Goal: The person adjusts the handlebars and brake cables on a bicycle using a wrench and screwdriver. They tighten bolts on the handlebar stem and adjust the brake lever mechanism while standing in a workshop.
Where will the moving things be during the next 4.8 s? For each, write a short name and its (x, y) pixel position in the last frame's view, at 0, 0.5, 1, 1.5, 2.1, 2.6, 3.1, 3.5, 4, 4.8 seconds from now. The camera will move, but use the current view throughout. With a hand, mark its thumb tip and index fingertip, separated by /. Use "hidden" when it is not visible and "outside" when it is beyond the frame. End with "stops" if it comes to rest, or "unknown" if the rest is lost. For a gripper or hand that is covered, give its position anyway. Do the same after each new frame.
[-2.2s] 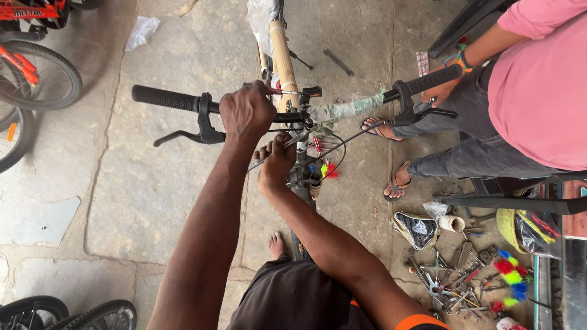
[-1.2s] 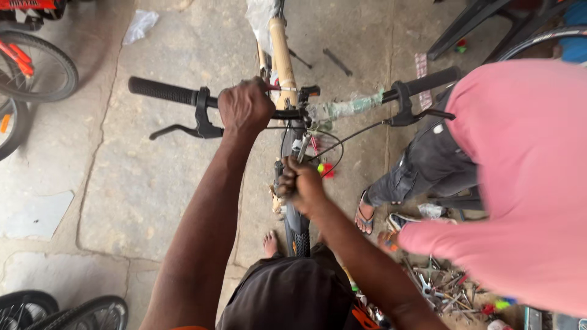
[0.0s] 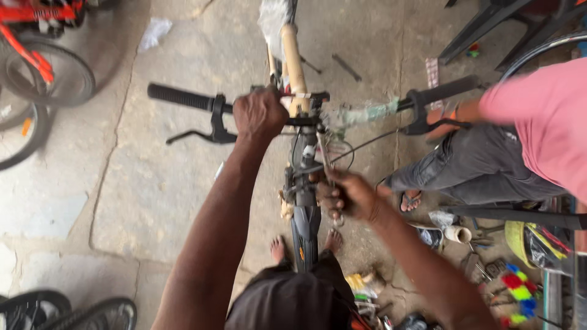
silver combination wrench: (328, 174) (293, 171) (286, 164) (317, 181) (283, 154) (301, 170) (301, 179) (290, 170) (297, 173) (332, 176)
left hand: (269, 100)/(281, 99) (270, 100)/(278, 102) (271, 103)/(278, 103) (274, 100)/(284, 99) (276, 95)/(277, 104) (278, 97)/(276, 104) (270, 98)/(277, 99) (269, 102)/(273, 100) (273, 99)/(275, 100) (265, 104)/(270, 111)
right hand: (333, 171)/(319, 182) (282, 167)/(279, 170) (270, 157)/(272, 162) (313, 173)/(304, 183) (270, 149)/(266, 148) (280, 164)/(287, 172) (292, 172)/(286, 179) (280, 157)/(277, 158) (301, 170)/(292, 162) (329, 180)/(316, 181)

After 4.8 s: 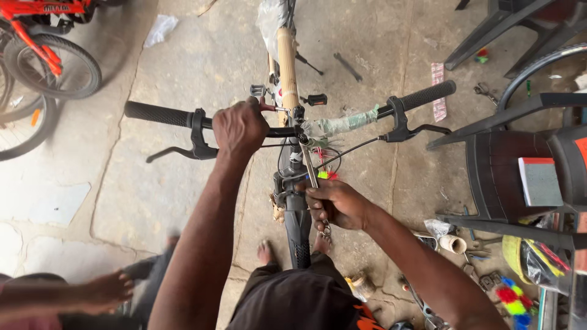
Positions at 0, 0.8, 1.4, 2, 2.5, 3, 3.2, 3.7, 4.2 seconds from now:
black bicycle with cardboard-wrapped frame: (292, 138) (268, 129) (284, 138) (284, 134) (279, 133) (278, 127) (276, 130) (279, 123) (288, 127)
silver combination wrench: (314, 183) (323, 170) (357, 147) (346, 154) (341, 161) (335, 166) (337, 164) (341, 156) (350, 169)
red three-way screwdriver tool: (265, 106) (296, 117) (303, 120) (305, 116) (307, 110) (304, 108) (301, 111) (298, 117) (293, 114)
left hand: (250, 107)/(255, 113) (295, 110)/(284, 120) (299, 118)/(292, 123) (298, 115)/(297, 116) (299, 113)/(295, 115) (297, 109)/(292, 115) (295, 110)/(292, 112) (299, 110)/(287, 117) (293, 109)/(287, 114)
right hand: (310, 188)/(298, 188) (329, 183)/(326, 166) (365, 154)/(365, 139) (358, 165)/(352, 150) (352, 177)/(350, 161) (340, 177)/(339, 168) (348, 174)/(349, 163) (347, 159)/(353, 164) (353, 170)/(360, 167)

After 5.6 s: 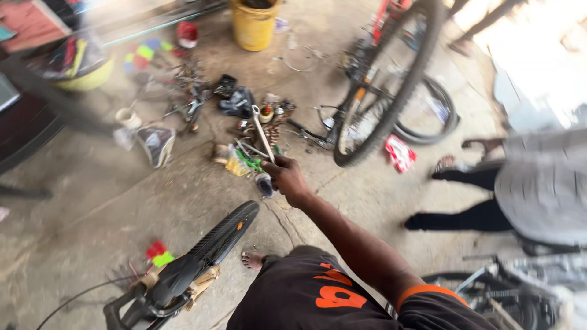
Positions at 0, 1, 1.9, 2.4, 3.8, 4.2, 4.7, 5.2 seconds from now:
black bicycle with cardboard-wrapped frame: (160, 289) (209, 245) (88, 314) (134, 306) (126, 319) (139, 324) (133, 329) outside
silver combination wrench: (266, 145) (284, 213) (215, 247) (204, 299) (209, 288) (197, 310) outside (203, 304)
red three-way screwdriver tool: hidden hidden hidden (89, 284) (132, 261) (119, 269) (127, 277) (133, 278)
left hand: (93, 274)/(88, 273) (172, 212)/(170, 209) (55, 280)/(52, 273) (105, 272)/(105, 273) (135, 262)/(130, 265) (131, 265)/(123, 267) (136, 273)/(130, 278) (133, 276)/(125, 273)
right hand: (263, 164)/(263, 168) (279, 232)/(278, 236) (226, 273)/(220, 269) (208, 312)/(199, 316) (219, 301)/(226, 308) outside outside (212, 320)/(218, 325)

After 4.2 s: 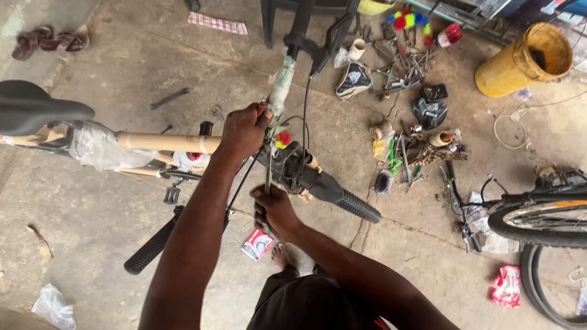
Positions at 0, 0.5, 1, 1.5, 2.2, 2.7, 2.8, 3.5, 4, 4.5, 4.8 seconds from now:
black bicycle with cardboard-wrapped frame: (240, 148) (238, 146) (232, 144) (231, 151) (223, 152) (228, 130) (235, 126) (245, 104) (251, 109) (254, 117) (254, 120)
silver combination wrench: (269, 179) (249, 183) (278, 177) (306, 199) (292, 211) (337, 180) (339, 175) (341, 141) (328, 126) (332, 107) (328, 96)
red three-way screwdriver tool: (262, 108) (262, 116) (263, 120) (260, 109) (230, 99) (215, 87) (217, 85) (233, 96) (228, 104) (221, 122) (233, 137)
left hand: (270, 111)/(263, 111) (269, 117)/(261, 119) (266, 117)/(262, 114) (267, 113)/(258, 114) (233, 99)/(224, 100) (214, 89)/(212, 91) (215, 86)/(213, 90) (231, 93)/(230, 95) (224, 96)/(219, 98) (218, 115)/(222, 119) (230, 128)/(234, 134)
right hand: (255, 194)/(254, 198) (236, 197)/(236, 190) (275, 190)/(273, 198) (298, 203)/(291, 204) (286, 222)/(283, 225) (332, 189)/(328, 193) (334, 187)/(330, 191) (340, 153)/(334, 153) (330, 135)/(325, 137) (339, 115)/(335, 118) (336, 104)/(331, 107)

